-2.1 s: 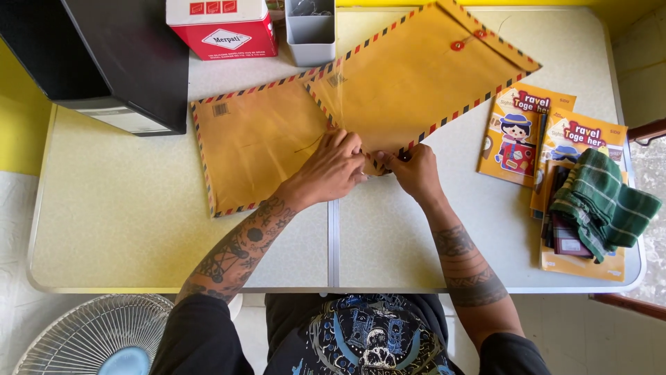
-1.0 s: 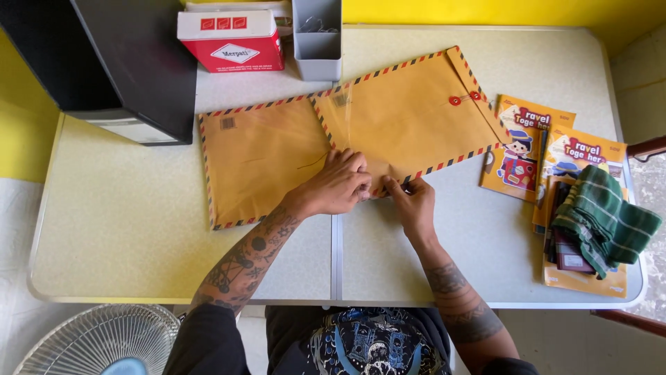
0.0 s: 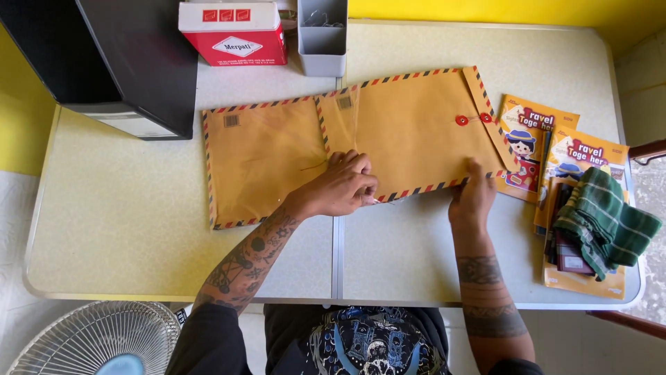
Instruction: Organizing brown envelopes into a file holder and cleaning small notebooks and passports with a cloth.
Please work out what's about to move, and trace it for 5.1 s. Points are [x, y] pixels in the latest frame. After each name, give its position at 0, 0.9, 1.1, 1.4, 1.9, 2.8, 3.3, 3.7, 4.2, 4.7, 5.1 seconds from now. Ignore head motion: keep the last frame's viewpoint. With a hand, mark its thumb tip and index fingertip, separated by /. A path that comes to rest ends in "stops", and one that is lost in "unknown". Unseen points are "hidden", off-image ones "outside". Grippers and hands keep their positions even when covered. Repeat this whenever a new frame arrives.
brown string-tie envelope with striped border: [416, 133] [405, 159] [399, 164] [436, 138] [451, 122] [428, 131] [417, 133] [381, 125] [321, 133] [289, 136] [276, 138]
pack of brown envelopes in clear plastic sleeve: [279, 156] [280, 169] [279, 177] [264, 162] [277, 145] [282, 135] [273, 139] [256, 130] [245, 143] [253, 140] [246, 142]
left hand: [374, 205]/[364, 198] [312, 123]/[302, 97] [316, 125]/[306, 110] [302, 103]/[290, 100] [306, 100]/[298, 88] [318, 132]/[311, 106] [306, 127]/[289, 111] [309, 126]/[289, 99] [312, 128]/[294, 100] [316, 128]/[299, 94] [315, 132]/[295, 91]
right hand: [471, 160]/[473, 156] [484, 179]/[481, 168] [468, 180]/[465, 167] [512, 175]/[514, 168] [506, 151]/[514, 135] [484, 148]/[488, 133] [487, 141]/[484, 130] [456, 133]/[458, 128] [410, 138]/[409, 129] [373, 129]/[390, 111] [385, 133]/[407, 101]

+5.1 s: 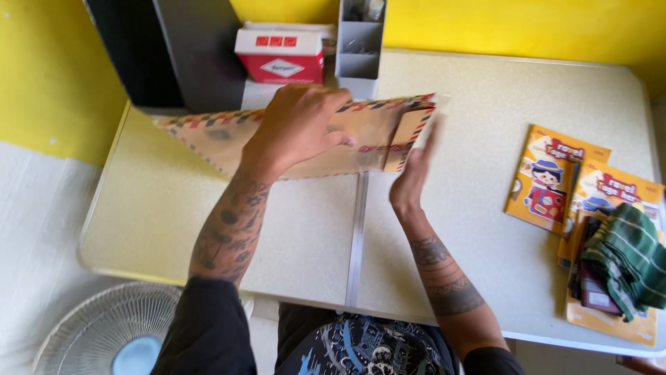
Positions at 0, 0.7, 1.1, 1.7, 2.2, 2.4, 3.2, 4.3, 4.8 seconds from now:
brown string-tie envelope with striped border: [317, 144] [347, 106] [443, 89] [427, 107] [361, 81] [338, 91] [198, 43] [121, 50] [121, 50]
pack of brown envelopes in clear plastic sleeve: [291, 144] [332, 115] [433, 108] [418, 123] [357, 92] [334, 100] [201, 48] [121, 50] [121, 50]
black file holder: [169, 57] [169, 57] [169, 57] [169, 57] [201, 94] [199, 108] [210, 115] [212, 102] [212, 102]
green plaid cloth: [628, 257] [628, 257] [628, 257] [628, 257] [628, 257] [628, 257] [628, 257] [628, 257] [617, 239]
orange Travel Together notebook: [552, 179] [552, 179] [552, 179] [552, 179] [552, 179] [552, 179] [552, 179] [552, 179] [529, 165]
orange Travel Together notebook: [610, 210] [610, 210] [610, 210] [610, 210] [610, 210] [610, 210] [610, 210] [610, 210] [581, 199]
orange Born To Be Today notebook: [612, 310] [612, 310] [612, 310] [612, 310] [612, 310] [612, 310] [612, 310] [612, 310] [605, 298]
left hand: [354, 141]/[341, 103] [362, 81]/[339, 55] [359, 79]/[345, 31] [251, 83]/[205, 63] [192, 124]/[160, 101] [199, 149]/[161, 122] [223, 173]/[199, 141] [335, 167]/[322, 153] [525, 213]/[519, 174]
right hand: [418, 150]/[443, 122] [450, 151]/[457, 125] [480, 158]/[478, 152] [416, 182]/[422, 164] [376, 151]/[382, 146] [371, 144]/[382, 119] [188, 81]/[197, 67] [408, 156]/[401, 168] [603, 236]/[651, 244]

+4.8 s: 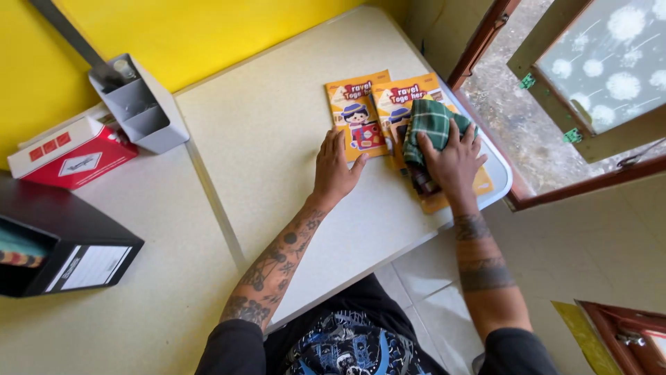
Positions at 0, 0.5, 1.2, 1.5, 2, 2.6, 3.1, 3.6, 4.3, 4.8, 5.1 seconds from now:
black file holder: [62, 240] [62, 240] [62, 240] [62, 240] outside outside outside outside [35, 241] [47, 230] [32, 227]
red and white Merpati box: [73, 154] [73, 154] [73, 154] [73, 154] [73, 154] [73, 154] [106, 163] [126, 175] stops
green plaid cloth: [435, 130] [379, 125] [350, 116] [279, 134] [64, 272] [172, 199] [220, 176] [215, 166] [233, 165] [207, 150] [199, 143]
small maroon notebook: [425, 179] [368, 173] [320, 166] [334, 176] stops
orange Travel Together notebook: [358, 115] [328, 117] [268, 144] stops
orange Travel Together notebook: [409, 115] [365, 111] [304, 122] stops
orange Born To Be Today notebook: [454, 177] [397, 166] [358, 157] stops
left hand: [366, 156]/[341, 130] [341, 140]/[328, 128] [323, 164]/[278, 139] [198, 202]/[142, 203] outside outside [113, 165]/[79, 133] [164, 182]/[130, 162] [76, 251]/outside [89, 253]/[1, 300] [96, 248]/[10, 299]
right hand: [419, 137]/[453, 120] [370, 132]/[395, 121] [356, 120]/[356, 113] [286, 145]/[292, 125] [77, 273]/[66, 260] [175, 196]/[168, 186] [223, 169]/[219, 163] [221, 161]/[217, 145] [229, 177]/[239, 150] [210, 158]/[210, 125] [206, 141]/[200, 107]

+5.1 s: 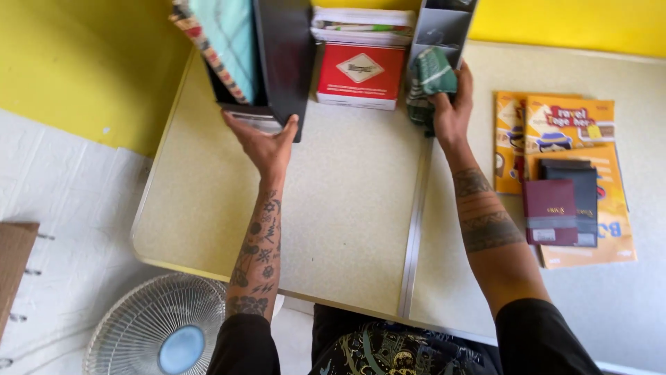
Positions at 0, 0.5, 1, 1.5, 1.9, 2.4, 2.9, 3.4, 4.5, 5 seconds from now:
black file holder: [265, 68] [273, 50] stops
green plaid cloth: [430, 89] [602, 118] [635, 214] [556, 176] [512, 138] [453, 141] [417, 145] [508, 126] [446, 154] [474, 131]
small maroon notebook: [549, 211] [549, 211] [523, 211] [493, 205] [435, 179] [449, 221] [478, 219] stops
small black notebook: [583, 206] [567, 211] [556, 215] [513, 197] [416, 180] [429, 214] [443, 222] stops
small dark brown notebook: [565, 165] [567, 170] [568, 175] [539, 164] [430, 146] [437, 148] [417, 106] [466, 143] [432, 147] [423, 99]
left hand: [294, 118]/[225, 113] [447, 183]/[425, 141] [541, 225]/[510, 167] [514, 184]/[497, 155] [405, 135]/[414, 148] [417, 128]/[442, 114] [389, 109]/[421, 101] [446, 139]/[448, 127] [418, 125]/[413, 135] [366, 104]/[356, 97]
right hand: [437, 91]/[461, 57] [620, 124]/[645, 96] outside [549, 184]/[570, 172] [526, 128]/[522, 120] [446, 139]/[472, 113] [420, 152]/[433, 127] [499, 122]/[527, 102] [450, 136]/[440, 122] [460, 131]/[467, 114]

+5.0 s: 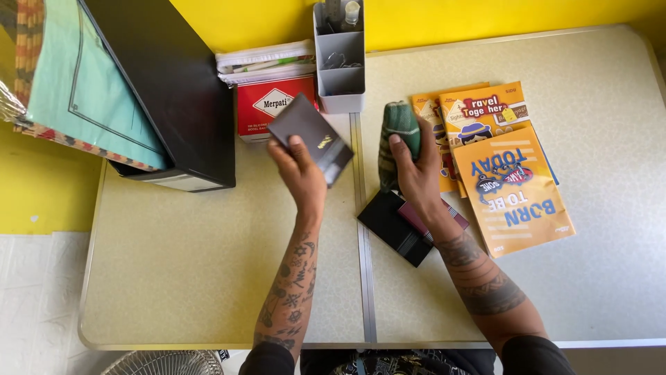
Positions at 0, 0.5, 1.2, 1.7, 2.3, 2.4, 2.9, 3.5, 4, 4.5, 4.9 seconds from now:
green plaid cloth: [398, 141] [422, 125] [374, 82] [378, 76] [496, 151] [495, 152] [404, 129] [463, 124] [464, 123] [492, 112] [528, 109]
small maroon notebook: [429, 219] [429, 219] [429, 219] [429, 219] [433, 210] [428, 189] [390, 144] [375, 159] [383, 163] stops
small black notebook: [395, 227] [395, 227] [395, 227] [395, 227] [395, 227] [395, 227] [395, 227] [395, 227] [420, 227] [403, 159] [361, 115]
small dark brown notebook: [311, 141] [355, 66] [353, 43] [364, 44] stops
left hand: [288, 138]/[280, 131] [329, 83]/[317, 73] [341, 48]/[334, 31] [329, 67]/[329, 39] [439, 207]/[419, 177] [434, 181]/[414, 167] [370, 130]/[387, 119] [372, 147]/[356, 129] [400, 230]/[414, 196] [400, 167]/[380, 149] [356, 125]/[336, 114]
right hand: [383, 144]/[388, 125] [420, 129]/[435, 105] [378, 78]/[378, 54] [376, 79]/[381, 49] [503, 130]/[491, 124] [505, 129]/[493, 123] [399, 142]/[407, 111] [458, 107]/[468, 93] [462, 106]/[469, 93] [504, 90]/[497, 80] [563, 96]/[561, 87]

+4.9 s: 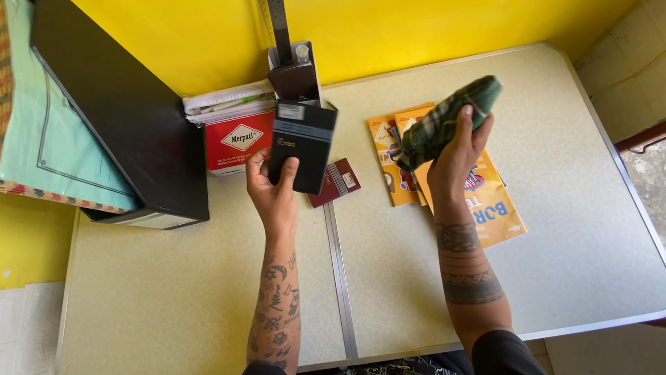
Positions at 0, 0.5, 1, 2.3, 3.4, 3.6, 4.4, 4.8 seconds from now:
green plaid cloth: [447, 123] [380, 157] [342, 159] [414, 132] [330, 183] [334, 176] [322, 177] [390, 141]
small black notebook: [301, 147] [351, 153] [333, 139] [390, 158] [323, 143] [329, 144] [313, 142] [340, 161]
left hand: [293, 157]/[276, 149] [343, 168]/[333, 145] [320, 167]/[333, 147] [384, 190]/[386, 154] [308, 154]/[326, 147] [310, 157]/[334, 152] [284, 154]/[318, 162] [316, 158]/[329, 180]
right hand: [472, 109]/[471, 101] [363, 148]/[367, 120] [336, 166]/[341, 130] [411, 130]/[425, 116] [327, 191]/[324, 159] [339, 184]/[333, 153] [324, 191]/[315, 164] [389, 131]/[392, 104]

